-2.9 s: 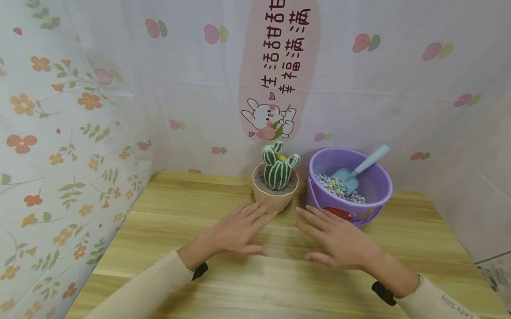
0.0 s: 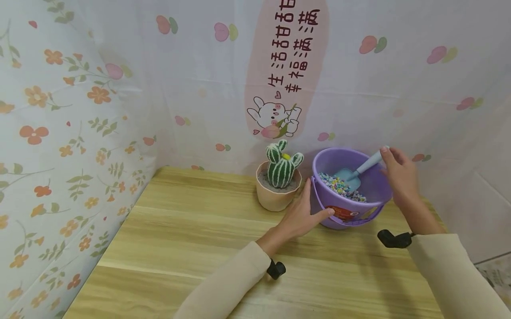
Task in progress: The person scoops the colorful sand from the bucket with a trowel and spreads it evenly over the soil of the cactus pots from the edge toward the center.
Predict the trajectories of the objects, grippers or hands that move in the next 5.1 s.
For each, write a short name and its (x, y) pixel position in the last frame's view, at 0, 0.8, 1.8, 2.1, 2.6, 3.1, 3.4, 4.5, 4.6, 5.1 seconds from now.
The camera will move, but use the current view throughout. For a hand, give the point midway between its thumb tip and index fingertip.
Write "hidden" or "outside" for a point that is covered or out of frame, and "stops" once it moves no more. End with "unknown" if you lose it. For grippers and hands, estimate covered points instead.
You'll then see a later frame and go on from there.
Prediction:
right hand: (392, 147) (390, 146) (375, 147) (372, 148) (370, 149) (365, 150) (364, 151) (367, 151) (368, 151) (374, 149)

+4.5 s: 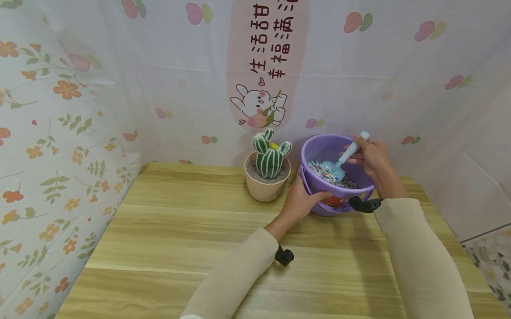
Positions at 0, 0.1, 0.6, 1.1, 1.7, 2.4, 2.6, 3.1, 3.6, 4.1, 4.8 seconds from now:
light blue plastic trowel: (340, 162) (340, 162) (342, 158) (343, 154) (346, 150) (347, 149) (348, 148) (349, 148) (351, 150) (350, 154) (350, 159)
left hand: (317, 177) (318, 177) (318, 177) (317, 177) (318, 177) (319, 177) (318, 177) (317, 177) (313, 178) (309, 181) (289, 181)
right hand: (357, 138) (358, 138) (363, 136) (370, 132) (376, 131) (380, 128) (381, 128) (384, 127) (388, 130) (389, 136) (393, 142)

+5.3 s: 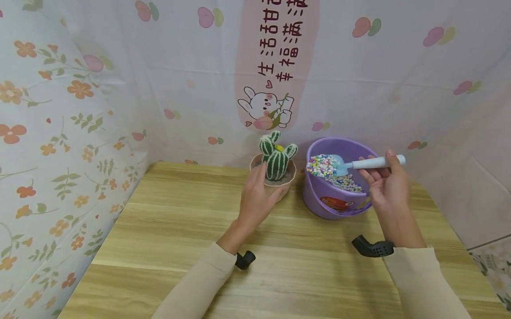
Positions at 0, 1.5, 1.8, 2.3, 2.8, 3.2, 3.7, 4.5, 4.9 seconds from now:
light blue plastic trowel: (351, 166) (342, 182) (337, 185) (332, 187) (329, 192) (323, 195) (315, 197) (310, 196) (306, 195)
cactus in a beige pot: (274, 171) (273, 172) (273, 172) (270, 176) (266, 181) (265, 184) (261, 187) (254, 192) (251, 194)
left hand: (279, 174) (269, 171) (270, 172) (268, 175) (261, 182) (259, 186) (255, 189) (247, 194) (245, 197)
right hand: (396, 152) (385, 173) (379, 176) (373, 178) (370, 184) (363, 188) (353, 189) (345, 187) (340, 185)

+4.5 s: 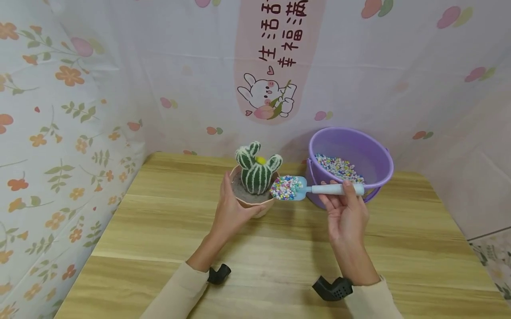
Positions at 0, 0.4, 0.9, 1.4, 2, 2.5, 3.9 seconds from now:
light blue plastic trowel: (312, 189) (308, 188) (307, 187) (306, 184) stops
right hand: (349, 180) (344, 178) (343, 176) (339, 172) (339, 170) (340, 168) (336, 165)

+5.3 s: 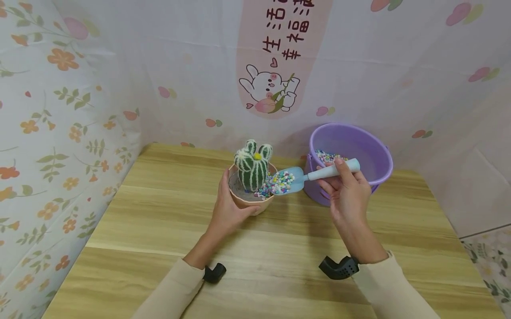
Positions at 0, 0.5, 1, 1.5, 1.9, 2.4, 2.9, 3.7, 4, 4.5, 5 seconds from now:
light blue plastic trowel: (309, 176) (311, 178) (311, 177) (310, 176) (309, 174) (311, 170) (314, 170) (313, 165) (309, 164) (306, 163) (314, 154)
right hand: (341, 159) (344, 160) (344, 159) (344, 158) (341, 157) (342, 152) (345, 152) (345, 148) (339, 146) (335, 144) (348, 135)

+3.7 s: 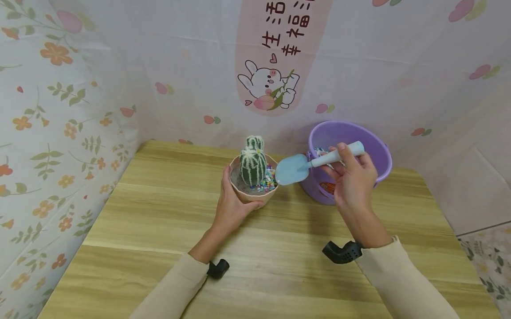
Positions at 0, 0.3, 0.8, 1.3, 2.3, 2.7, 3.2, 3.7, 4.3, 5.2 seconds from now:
light blue plastic trowel: (313, 163) (309, 162) (305, 161) (314, 152) (355, 137) (364, 138) (369, 140) (368, 141) (356, 140) (346, 141)
right hand: (345, 145) (339, 143) (335, 142) (348, 132) (398, 118) (406, 122) (411, 122) (404, 121) (384, 120) (368, 124)

